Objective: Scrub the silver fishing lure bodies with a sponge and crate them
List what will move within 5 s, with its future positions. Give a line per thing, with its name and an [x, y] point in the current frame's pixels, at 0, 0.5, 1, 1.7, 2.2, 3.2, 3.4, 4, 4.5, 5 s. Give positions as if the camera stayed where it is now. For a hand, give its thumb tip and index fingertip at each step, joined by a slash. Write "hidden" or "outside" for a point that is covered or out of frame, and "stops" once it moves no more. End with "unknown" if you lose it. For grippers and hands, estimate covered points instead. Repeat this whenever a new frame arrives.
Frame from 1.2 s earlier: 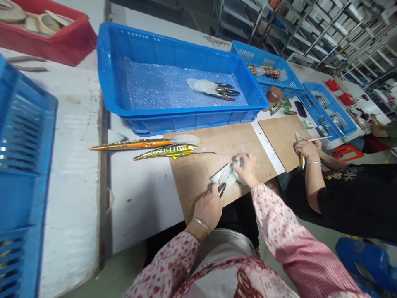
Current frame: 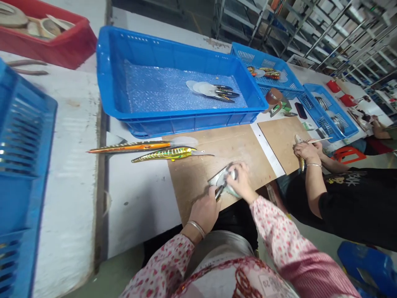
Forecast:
fishing lure with clear lip: [218, 194] [216, 193] [193, 192] stops
green and white sanding sponge: [231, 176] [233, 171] [238, 164] [220, 164] [228, 165] [234, 165] [210, 165] [227, 164] [211, 165] [233, 162]
left hand: [219, 198]/[216, 190] [219, 198]/[216, 190] [204, 187]/[203, 186] stops
right hand: [229, 171]/[230, 167] [229, 171]/[230, 167] [233, 166]/[235, 160] [222, 169]/[222, 165] [219, 169]/[219, 165] [222, 168]/[222, 163] [213, 169]/[213, 165] [221, 166]/[222, 162] [214, 168]/[214, 164] [224, 164]/[224, 161]

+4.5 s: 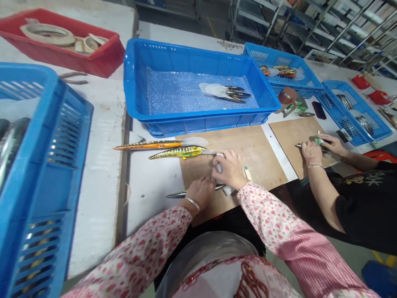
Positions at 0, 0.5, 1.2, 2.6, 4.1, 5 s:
fishing lure with clear lip: [199, 191] [200, 191] [201, 191] [206, 186] [225, 186] [227, 184]
green and white sanding sponge: [220, 166] [242, 164] [241, 163] [253, 155] [244, 159] [245, 158]
left hand: [210, 185]/[212, 185] [212, 184]/[213, 186] [211, 185]/[212, 187] [218, 179]/[218, 176] [224, 191]/[224, 182] [224, 189]/[224, 186]
right hand: [222, 169]/[223, 165] [232, 166]/[233, 163] [234, 161]/[236, 159] [251, 150]/[254, 148] [240, 159]/[243, 157] [241, 161]/[243, 158]

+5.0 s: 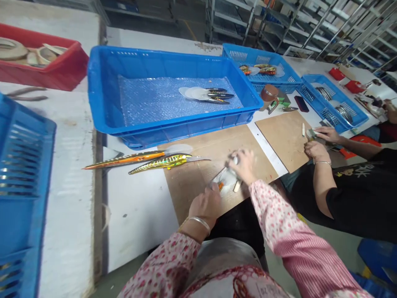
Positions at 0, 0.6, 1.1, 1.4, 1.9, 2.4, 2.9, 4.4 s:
fishing lure with clear lip: [217, 190] [215, 192] [213, 188] [214, 190] [214, 189] [198, 195] [198, 193] [197, 191]
green and white sanding sponge: [234, 161] [226, 182] [240, 159] [249, 163] [243, 162] [245, 171] [239, 167] [221, 168]
left hand: [214, 196]/[215, 193] [215, 197]/[214, 192] [214, 195]/[212, 187] [214, 195]/[212, 189] [215, 197]/[213, 191] [206, 189]/[214, 183] [205, 186]/[208, 187] [209, 186]/[210, 186]
right hand: [230, 165]/[232, 161] [227, 174]/[228, 170] [233, 164]/[235, 161] [247, 155]/[249, 155] [238, 164]/[241, 161] [236, 175]/[238, 160] [229, 171]/[228, 160] [220, 170]/[218, 159]

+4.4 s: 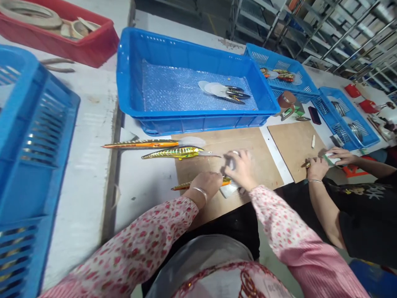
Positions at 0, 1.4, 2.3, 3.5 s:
fishing lure with clear lip: [205, 184] [206, 182] [224, 186] [225, 189]
green and white sanding sponge: [231, 165] [262, 166] [254, 156] [245, 156]
left hand: [217, 181]/[217, 182] [215, 183]/[217, 181] [216, 194]/[221, 181] [227, 195]/[225, 187]
right hand: [229, 167]/[229, 156] [259, 166]/[260, 157] [249, 161]/[252, 152] [238, 158]/[240, 152]

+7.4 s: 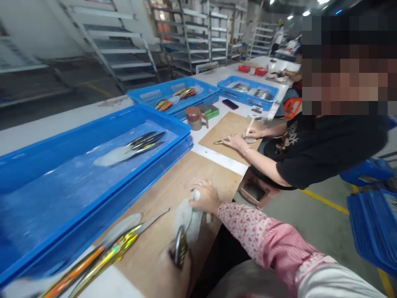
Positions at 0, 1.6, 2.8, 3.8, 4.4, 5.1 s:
fishing lure with clear lip: [180, 246] [185, 243] [188, 239] [169, 268] [171, 265] [180, 244]
green and white sanding sponge: [195, 197] [187, 215] [194, 205] [178, 218] [187, 200] [209, 190]
left hand: [186, 250]/[181, 246] [190, 245]/[186, 238] [193, 246]/[189, 238] [180, 252]/[179, 249] [180, 250]/[180, 245] [182, 249]/[180, 248]
right hand: [190, 204]/[189, 191] [184, 226]/[182, 209] [193, 209]/[187, 200] [182, 222]/[170, 214] [182, 209]/[175, 200] [204, 195]/[204, 184]

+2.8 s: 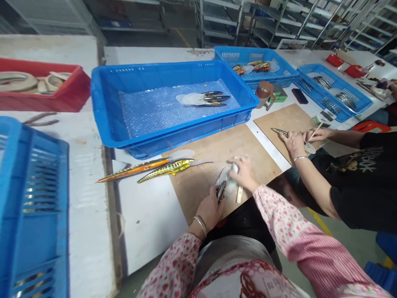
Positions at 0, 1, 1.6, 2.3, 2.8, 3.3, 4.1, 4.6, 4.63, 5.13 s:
fishing lure with clear lip: [220, 192] [199, 202] [201, 201] [213, 191] [217, 193] [219, 195] stops
green and white sanding sponge: [234, 170] [220, 172] [234, 163] [253, 165] [253, 172] [252, 172] [234, 172] [236, 169] [238, 165] [235, 174]
small flat wooden stick: [239, 195] [239, 195] [239, 195] [239, 195] [239, 195] [246, 172] hidden hidden hidden hidden
left hand: [223, 199]/[220, 191] [210, 197]/[209, 194] [210, 195]/[210, 192] [214, 195]/[211, 194] [218, 200]/[214, 195] [221, 202]/[217, 197] [223, 201]/[219, 196] stops
right hand: [232, 172]/[230, 162] [221, 177]/[216, 165] [227, 167]/[225, 156] [248, 167]/[251, 158] [246, 176]/[251, 165] [245, 178]/[250, 167] [231, 172]/[232, 160] stops

